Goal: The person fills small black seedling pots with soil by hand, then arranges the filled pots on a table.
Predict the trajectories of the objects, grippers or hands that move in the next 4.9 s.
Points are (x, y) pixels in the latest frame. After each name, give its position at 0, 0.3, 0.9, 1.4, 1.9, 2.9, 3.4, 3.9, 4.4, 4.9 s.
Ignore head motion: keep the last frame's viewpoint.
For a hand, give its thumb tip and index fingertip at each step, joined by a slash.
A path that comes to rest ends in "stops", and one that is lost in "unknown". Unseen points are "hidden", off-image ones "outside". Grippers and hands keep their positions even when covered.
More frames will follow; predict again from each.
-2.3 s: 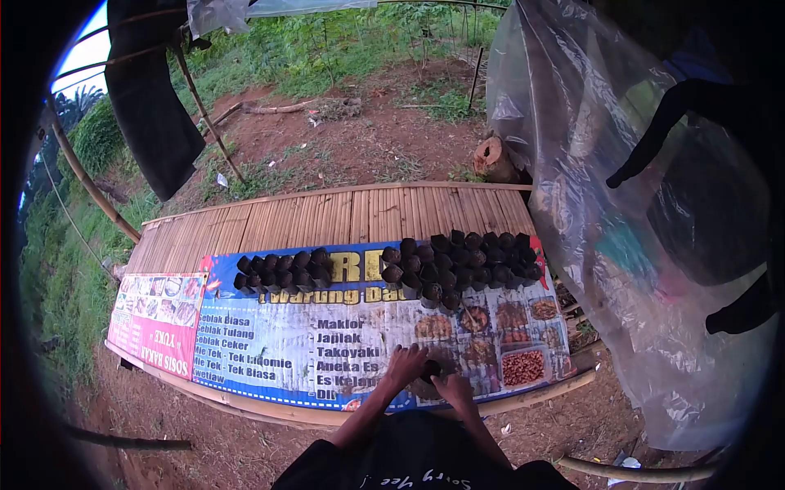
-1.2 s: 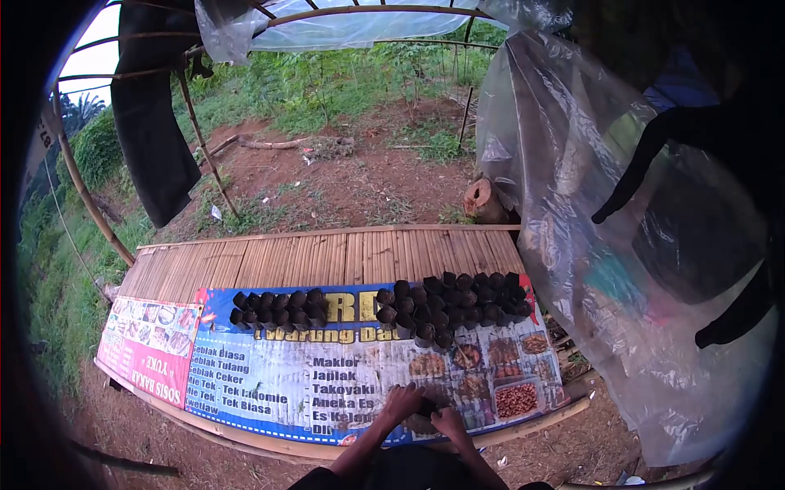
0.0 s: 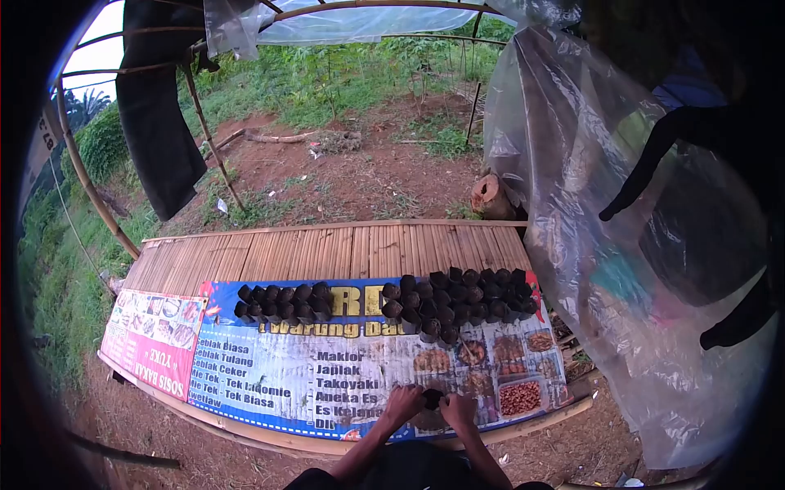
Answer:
right hand: (440, 400)/(448, 401) (438, 399)/(448, 402) (441, 399)/(447, 400) (440, 397)/(447, 400) (439, 399)/(445, 403) (443, 402)/(447, 407) (443, 405)/(448, 414) (444, 408)/(447, 413) (446, 415)/(440, 406) (440, 415)/(437, 412)

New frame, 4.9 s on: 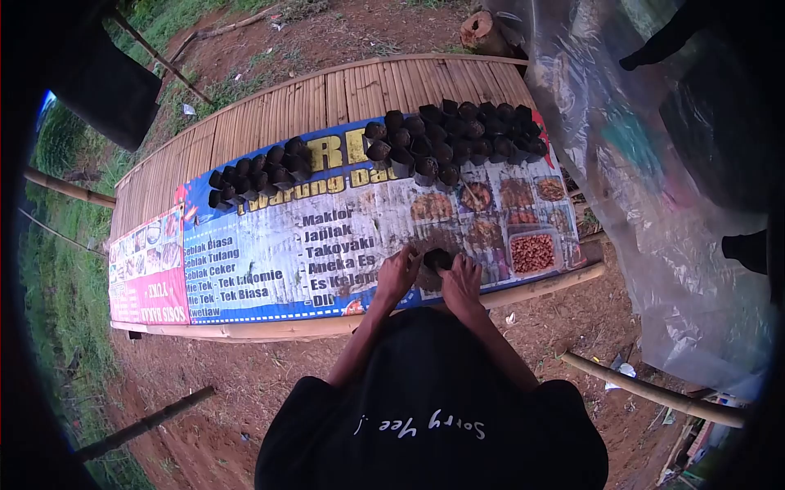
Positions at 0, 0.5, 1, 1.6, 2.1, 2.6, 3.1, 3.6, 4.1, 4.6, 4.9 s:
left hand: (419, 260)/(413, 255) (417, 256)/(411, 249) (422, 256)/(415, 249) (423, 258)/(413, 256) (426, 259)/(419, 258) (433, 261)/(427, 260) (432, 258)/(422, 254) (433, 259)/(427, 255) (433, 257)/(426, 253) (431, 256)/(424, 256) (436, 246)/(425, 244)
right hand: (447, 274)/(443, 270) (447, 276)/(444, 272) (449, 268)/(440, 256) (452, 262)/(446, 253) (450, 261)/(455, 260) (453, 258)/(460, 256) (450, 261)/(461, 262) (453, 257)/(459, 257) (454, 253)/(461, 255) (455, 252)/(460, 256) (450, 261)/(460, 273)

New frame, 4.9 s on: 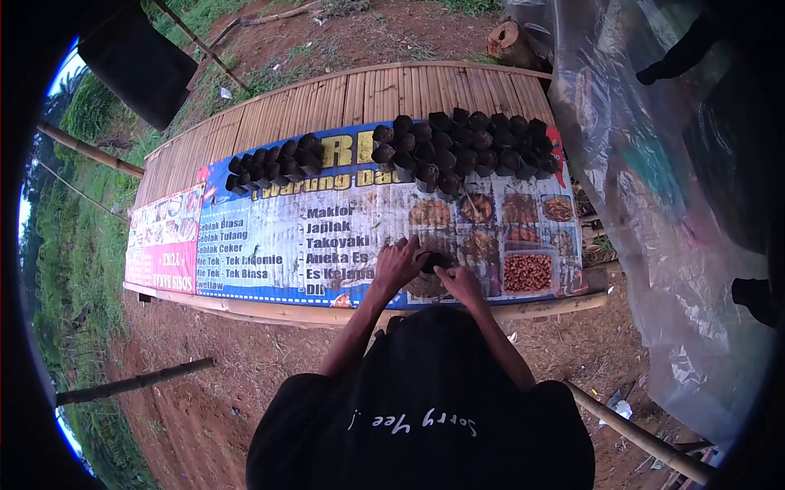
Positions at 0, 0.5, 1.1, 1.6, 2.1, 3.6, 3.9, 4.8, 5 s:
left hand: (423, 252)/(412, 249) (419, 261)/(413, 259) (423, 264)/(410, 253) (416, 267)/(411, 266) (415, 271)/(410, 272) (417, 270)/(409, 264) (418, 264)/(413, 259) (422, 267)/(411, 265) (422, 261)/(413, 255)

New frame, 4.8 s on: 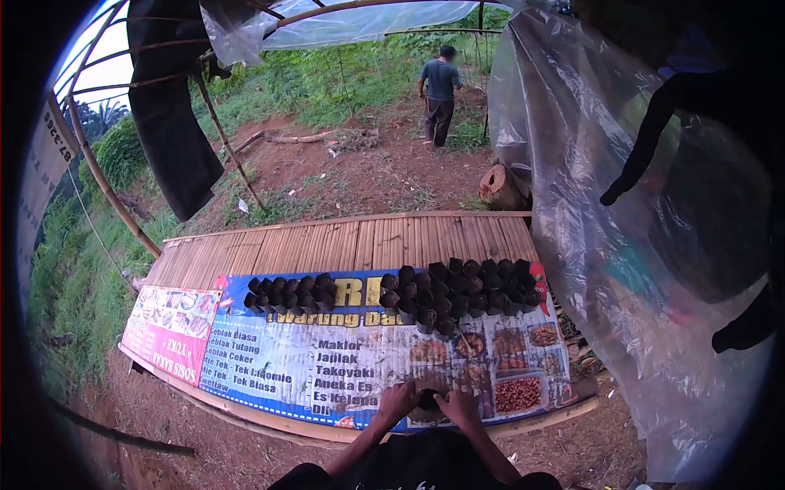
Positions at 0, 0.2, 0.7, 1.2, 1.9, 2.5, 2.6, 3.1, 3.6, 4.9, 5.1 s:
small black seedling pot: (428, 399) (429, 399) (431, 397) (427, 399) (425, 397) (423, 399) (420, 397) (340, 379) (269, 355) (252, 316) (252, 316)
left hand: (422, 395)/(412, 393) (421, 390)/(414, 385) (419, 395)/(415, 393) (418, 395)/(410, 389) (415, 395)/(410, 393) (417, 412)/(409, 396) (414, 406)/(405, 392) (335, 392)/(327, 380) (265, 367)/(261, 355) (250, 350)/(245, 340) (257, 371)/(255, 368)
right hand: (437, 398)/(448, 400) (434, 406)/(443, 408) (437, 396)/(445, 396) (433, 399)/(444, 404) (434, 393)/(442, 398) (429, 409)/(428, 387) (427, 406)/(426, 384) (349, 388)/(349, 372) (277, 367)/(280, 352) (286, 347)/(283, 337) (341, 374)/(340, 367)

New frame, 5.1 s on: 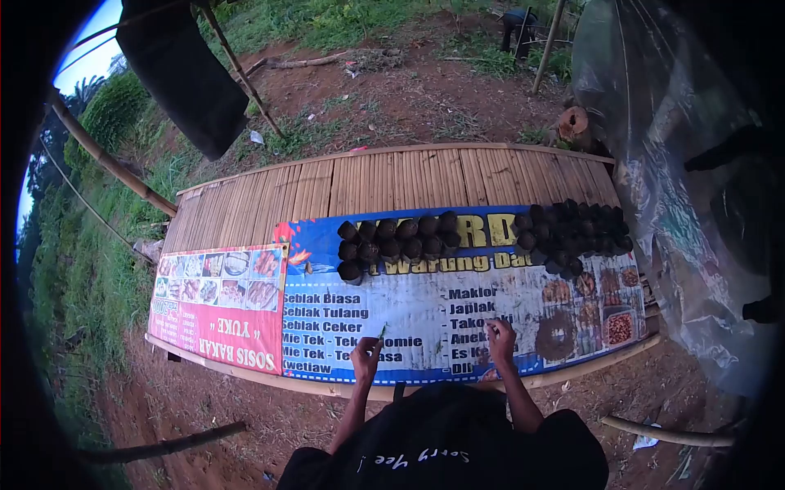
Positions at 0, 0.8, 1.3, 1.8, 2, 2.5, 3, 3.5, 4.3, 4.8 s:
small black seedling pot: (572, 269) (572, 269) (572, 269) (569, 265) (571, 267) (574, 318) (565, 331) stops
thin wooden stick: (585, 283) (585, 283) (585, 283) (585, 283) (585, 283) (585, 283) (585, 283) (581, 277) (587, 327) (578, 328)
left hand: (380, 343)/(375, 340) (522, 341)/(516, 334) (567, 281)/(555, 281) (569, 268)/(558, 271) (569, 270)/(563, 271) (570, 322)/(564, 324) (556, 335)/(551, 341) (545, 357)/(539, 359) (555, 346)/(556, 320) (558, 345)/(561, 320)
right hand: (490, 327)/(489, 320) (621, 337)/(629, 328) (587, 279)/(591, 271) (575, 263)/(576, 263) (579, 264)/(578, 262) (582, 315)/(583, 317) (581, 313)/(582, 314) (581, 283)/(585, 280) (584, 329)/(584, 327) (573, 327)/(574, 325)

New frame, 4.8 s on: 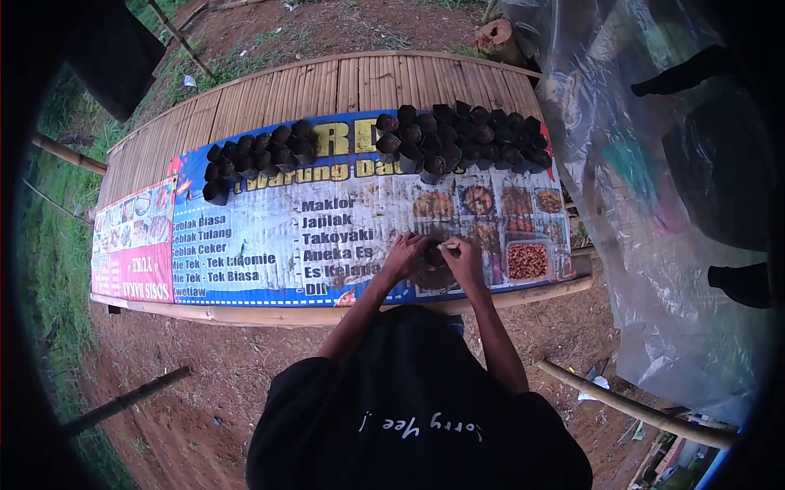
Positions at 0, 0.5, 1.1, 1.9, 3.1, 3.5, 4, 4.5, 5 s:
left hand: (431, 270)/(433, 239) (430, 267)/(433, 239) (429, 268)/(431, 240) (425, 248)/(416, 242) (422, 247)/(415, 247) (423, 247)/(416, 246) (420, 258)/(416, 244) (424, 267)/(423, 243) (425, 269)/(424, 246)

